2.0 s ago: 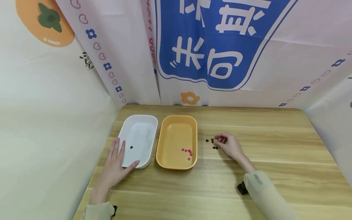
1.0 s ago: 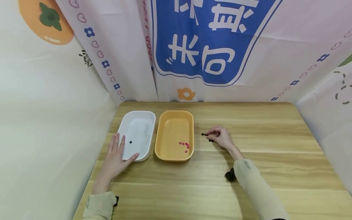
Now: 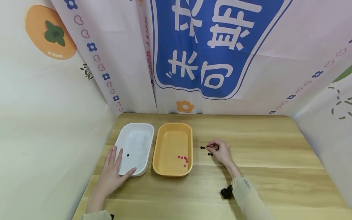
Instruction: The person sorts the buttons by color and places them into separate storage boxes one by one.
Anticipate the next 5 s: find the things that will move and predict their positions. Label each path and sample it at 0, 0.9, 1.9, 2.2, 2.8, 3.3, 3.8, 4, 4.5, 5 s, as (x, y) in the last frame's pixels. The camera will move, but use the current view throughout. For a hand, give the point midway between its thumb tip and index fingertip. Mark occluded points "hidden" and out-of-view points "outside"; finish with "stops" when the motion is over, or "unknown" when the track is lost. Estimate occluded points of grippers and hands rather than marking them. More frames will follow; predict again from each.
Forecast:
black button: (208, 147) (209, 148) (207, 141) (208, 142) (209, 142) (210, 141) (188, 142) (175, 145) (151, 150) (143, 164)
right hand: (202, 146) (203, 148) (202, 141) (202, 142) (203, 142) (203, 142) (181, 143) (169, 146) (144, 151) (132, 150)

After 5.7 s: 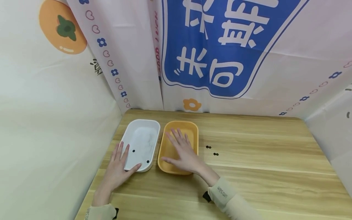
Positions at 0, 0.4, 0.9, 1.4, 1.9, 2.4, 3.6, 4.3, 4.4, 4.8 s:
black button: (207, 147) (207, 147) (207, 147) (207, 146) (207, 145) (208, 145) (172, 137) (145, 157) stops
right hand: (160, 144) (187, 140) (203, 145) (202, 147) (203, 146) (203, 145) (166, 139) (144, 142) (148, 141) (170, 136)

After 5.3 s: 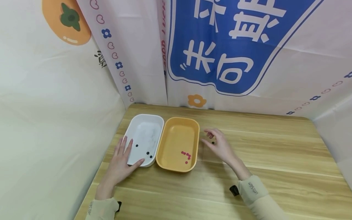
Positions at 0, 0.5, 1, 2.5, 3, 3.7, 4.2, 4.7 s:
black button: (213, 143) (213, 143) (215, 143) (206, 135) (185, 135) (151, 141) (152, 155) (152, 155)
right hand: (198, 136) (209, 140) (209, 144) (199, 136) (179, 137) (146, 142) (148, 133) (174, 133)

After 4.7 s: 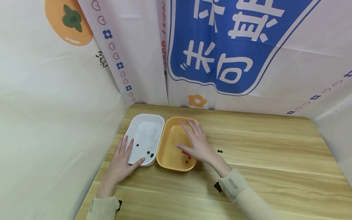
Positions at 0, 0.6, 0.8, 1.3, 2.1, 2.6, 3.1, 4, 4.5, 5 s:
black button: (221, 152) (221, 152) (221, 152) (221, 152) (221, 151) (221, 152) (222, 150) (214, 143) (202, 137) (181, 136)
right hand: (174, 133) (204, 137) (211, 143) (215, 153) (214, 152) (215, 151) (216, 150) (207, 143) (196, 138) (174, 137)

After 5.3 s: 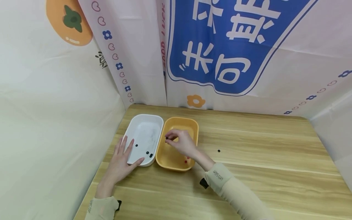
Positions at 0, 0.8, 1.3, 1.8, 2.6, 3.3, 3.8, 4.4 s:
black button: (167, 138) (142, 142) stops
black button: (219, 151) (219, 151) (219, 151) (219, 150) (219, 150) (220, 146) (216, 150) (206, 144)
right hand: (160, 139) (146, 135) (170, 131) (204, 135) (213, 150) (214, 147) (210, 150) (199, 146)

